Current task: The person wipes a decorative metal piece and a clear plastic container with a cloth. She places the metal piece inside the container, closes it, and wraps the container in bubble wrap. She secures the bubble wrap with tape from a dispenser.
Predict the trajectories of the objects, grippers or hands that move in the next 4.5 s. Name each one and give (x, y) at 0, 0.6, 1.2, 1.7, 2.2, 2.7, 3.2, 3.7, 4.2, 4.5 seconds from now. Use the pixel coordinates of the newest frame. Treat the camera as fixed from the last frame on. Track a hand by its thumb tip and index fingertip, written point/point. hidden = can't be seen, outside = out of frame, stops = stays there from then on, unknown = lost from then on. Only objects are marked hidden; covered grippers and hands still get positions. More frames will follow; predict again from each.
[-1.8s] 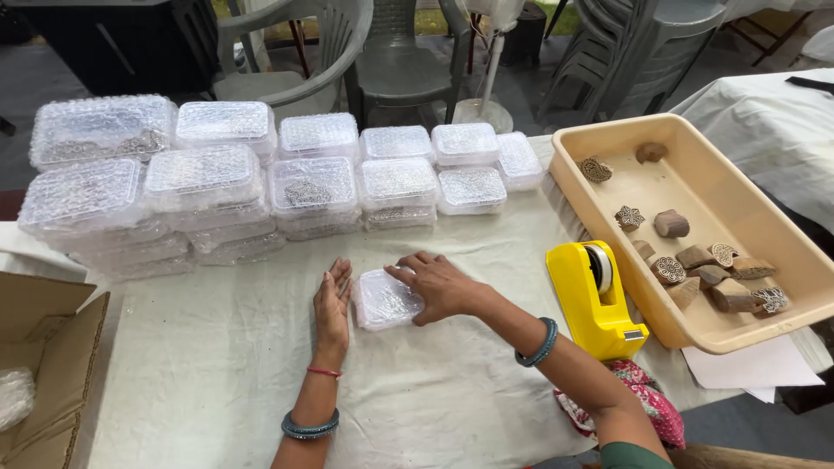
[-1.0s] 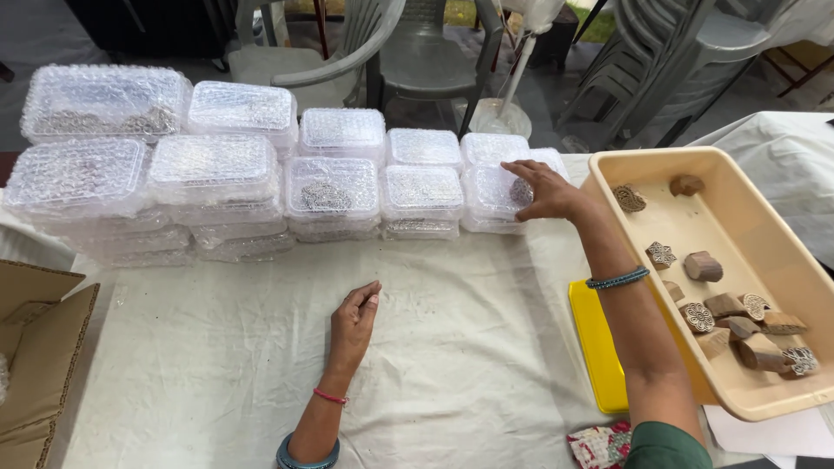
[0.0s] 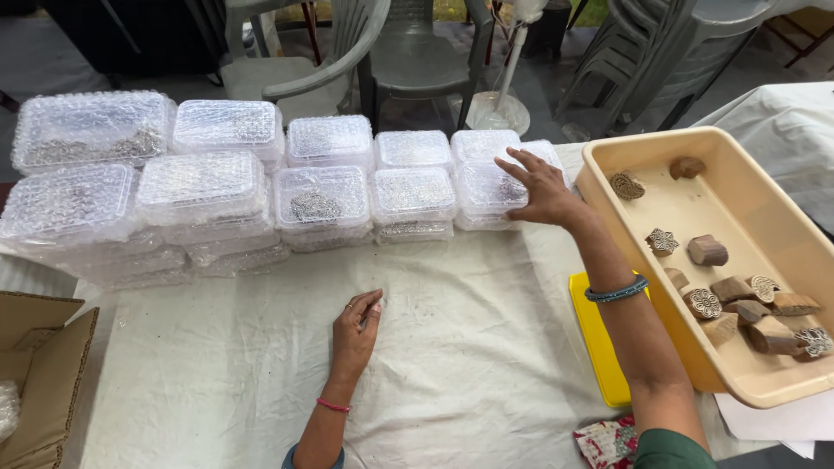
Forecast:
carved paisley wooden block: (764, 289) (764, 289) hidden hidden (743, 290) (461, 333) (433, 352) (395, 319) stops
red floral cloth: (607, 443) (607, 443) (607, 443) (607, 443) (607, 443) (607, 443) (607, 443) (638, 446) (577, 403) (376, 346)
left hand: (378, 306)/(381, 291) (380, 304)/(383, 290) (378, 304)/(380, 288) (376, 306)/(377, 291) (382, 307)/(386, 291) (404, 319)/(408, 297) (422, 321)/(451, 322) (368, 304)/(399, 292) (379, 310)/(406, 299) (371, 303)/(393, 294)
right hand: (509, 222)/(494, 158) (496, 206)/(495, 191) (716, 261)/(725, 246) (744, 291)/(744, 266) (723, 291)/(733, 281) (474, 321)/(461, 298) (458, 336)/(450, 308) (601, 455)/(646, 408) (583, 381)/(597, 365) (376, 348)/(379, 309)

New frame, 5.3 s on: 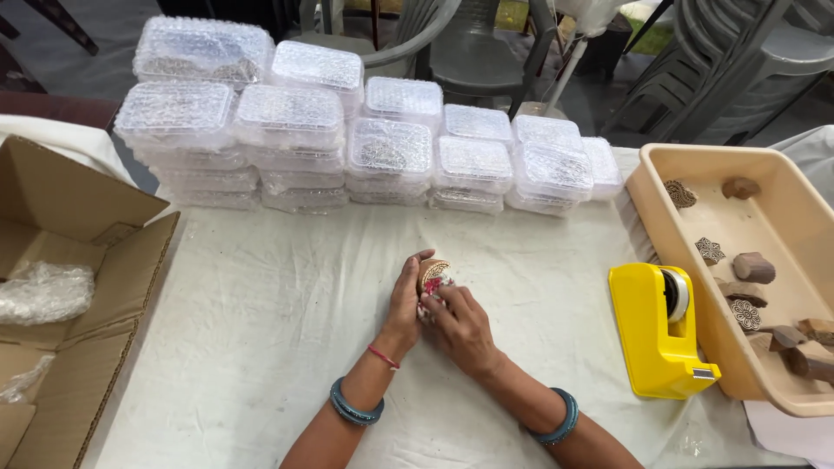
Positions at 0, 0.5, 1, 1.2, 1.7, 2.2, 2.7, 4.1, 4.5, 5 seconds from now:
carved paisley wooden block: (434, 275) (444, 289) (434, 284) (435, 284) (431, 280) (434, 271) (435, 274) (448, 276) (441, 278) (445, 286)
red floral cloth: (434, 289) (461, 271) (467, 289) (450, 301) (444, 293) (445, 295) (451, 302) (454, 303) (478, 282) (464, 292)
left hand: (411, 260)/(434, 253) (424, 265)/(448, 262) (428, 268)/(439, 267) (431, 270)/(438, 272) (418, 266)/(431, 277) (423, 266)/(430, 264) (428, 264)/(439, 269) (450, 281)/(432, 249) (445, 285)/(420, 248) (458, 298)/(441, 253)
right hand: (431, 317)/(427, 294) (465, 286)/(457, 267) (471, 271)/(474, 260) (450, 286)/(447, 275) (442, 295)/(447, 273) (439, 302)/(449, 262) (449, 300)/(451, 273) (463, 282)/(460, 269) (498, 266)/(501, 248) (470, 290)/(462, 266)

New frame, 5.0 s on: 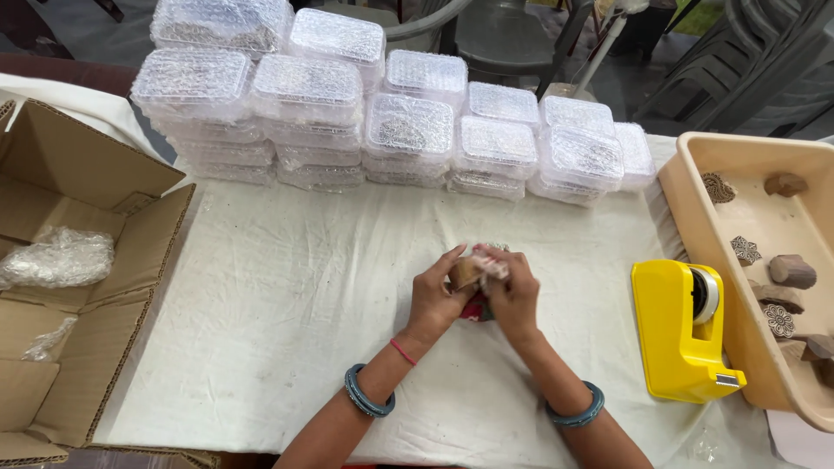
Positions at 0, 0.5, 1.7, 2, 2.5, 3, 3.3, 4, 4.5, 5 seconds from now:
carved paisley wooden block: (464, 274) (483, 272) (468, 249) (451, 243) (464, 263) (481, 280) (433, 255) hidden hidden (455, 276)
red floral cloth: (483, 281) (491, 295) (468, 290) (473, 283) (483, 295) (488, 302) (467, 287) (468, 271) (447, 285) (536, 335)
left hand: (476, 287)/(462, 240) (470, 265)/(478, 276) (453, 260)/(455, 259) (433, 251)/(441, 253) (471, 276)/(446, 227) (484, 290)/(478, 247) (443, 253)/(434, 235) (447, 251)/(473, 260) (426, 247)/(459, 252) (429, 250)/(461, 248)
right hand: (490, 279)/(483, 255) (508, 269)/(504, 252) (484, 276)/(485, 244) (463, 298)/(455, 279) (499, 264)/(490, 252) (496, 265)/(490, 255) (470, 287)/(474, 254) (482, 299)/(468, 273) (458, 324)/(436, 305) (532, 348)/(530, 299)

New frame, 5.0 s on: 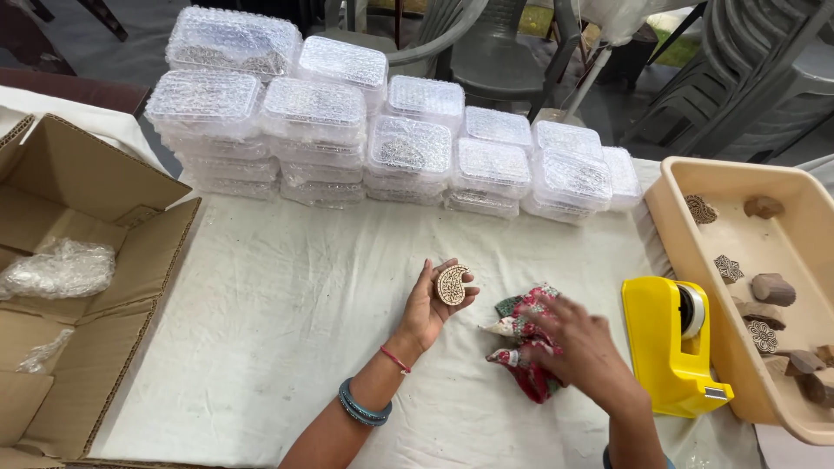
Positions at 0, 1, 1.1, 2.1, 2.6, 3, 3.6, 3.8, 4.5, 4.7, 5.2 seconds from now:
carved paisley wooden block: (451, 285) (583, 276) (576, 275) hidden hidden hidden (564, 258) stops
red floral cloth: (529, 341) (548, 345) (541, 340) hidden hidden hidden (517, 340) (517, 340) (517, 340) (517, 340) (537, 294)
clear hinged plastic container: hidden hidden hidden outside outside outside (435, 284) (467, 288) (447, 254) (435, 253) (452, 266)
left hand: (425, 261)/(455, 260) (549, 390)/(549, 310) (539, 384)/(544, 322) outside outside outside (440, 331)/(428, 313) (472, 340)/(468, 301) (417, 247)/(431, 241) (403, 244)/(419, 240) (423, 251)/(439, 247)
right hand: (525, 357)/(523, 309) (569, 292)/(579, 254) (567, 291)/(573, 253) unknown

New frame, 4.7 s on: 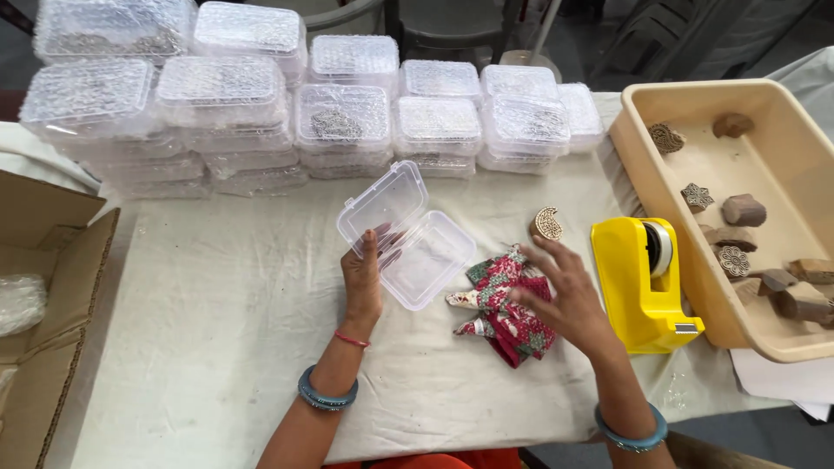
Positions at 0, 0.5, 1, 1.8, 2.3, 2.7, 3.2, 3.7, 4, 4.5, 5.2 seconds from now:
red floral cloth: (508, 307) (521, 266) (423, 298) (456, 283) (431, 323) (425, 221) (414, 249) (410, 259) (399, 257) (431, 251) (455, 263)
clear hinged plastic container: (408, 237) (427, 248) (412, 236) (435, 247) (418, 241) (432, 254) (442, 266) (420, 266) (424, 259) (415, 265) (435, 279)
left hand: (370, 233)/(389, 224) (393, 237)/(412, 229) (382, 237)/(410, 230) (413, 243)/(425, 241) (387, 232)/(407, 228) (431, 263)/(431, 250) (428, 275)/(426, 260) (373, 231)/(417, 222) (366, 232)/(407, 223) (382, 235)/(406, 222) (413, 278)/(412, 229)
right hand: (515, 284)/(527, 243) (533, 276)/(530, 245) (429, 318)/(414, 300) (447, 287)/(457, 278) (436, 314)/(422, 305) (410, 251)/(422, 217) (421, 263)/(407, 241) (417, 277)/(406, 254) (393, 279)/(379, 255) (443, 263)/(434, 242) (470, 260)/(461, 240)

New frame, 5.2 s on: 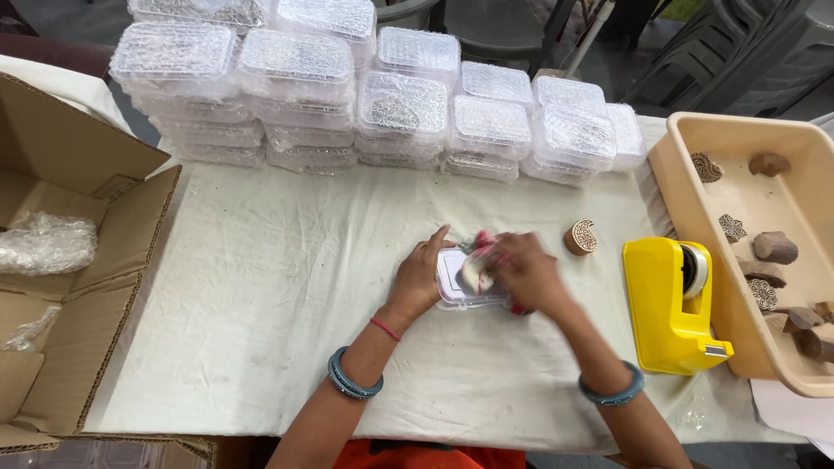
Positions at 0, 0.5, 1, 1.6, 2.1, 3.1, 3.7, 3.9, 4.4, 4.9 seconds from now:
red floral cloth: (483, 267) (502, 260) (514, 272) (523, 253) (463, 279) (476, 264) (513, 226) (495, 270) (451, 303) (459, 306)
clear hinged plastic container: (467, 279) (472, 275) (474, 237) (478, 249) (441, 215) (461, 222) (461, 231) (461, 223) (450, 213) (459, 214)
left hand: (444, 276)/(450, 227) (447, 263)/(457, 228) (445, 243)/(458, 240) (448, 242)/(450, 239) (424, 236)/(427, 234) (448, 251)/(455, 254) (448, 259)/(455, 264) (446, 254)/(456, 249) (419, 232)/(419, 222) (430, 234)/(427, 221)
right hand: (503, 265)/(497, 244) (505, 263)/(510, 235) (538, 232)/(515, 224) (542, 236)/(536, 224) (455, 302)/(442, 292) (470, 300)/(458, 280) (519, 234)/(515, 204) (522, 227)/(513, 217) (453, 296)/(449, 283) (464, 296)/(463, 266)

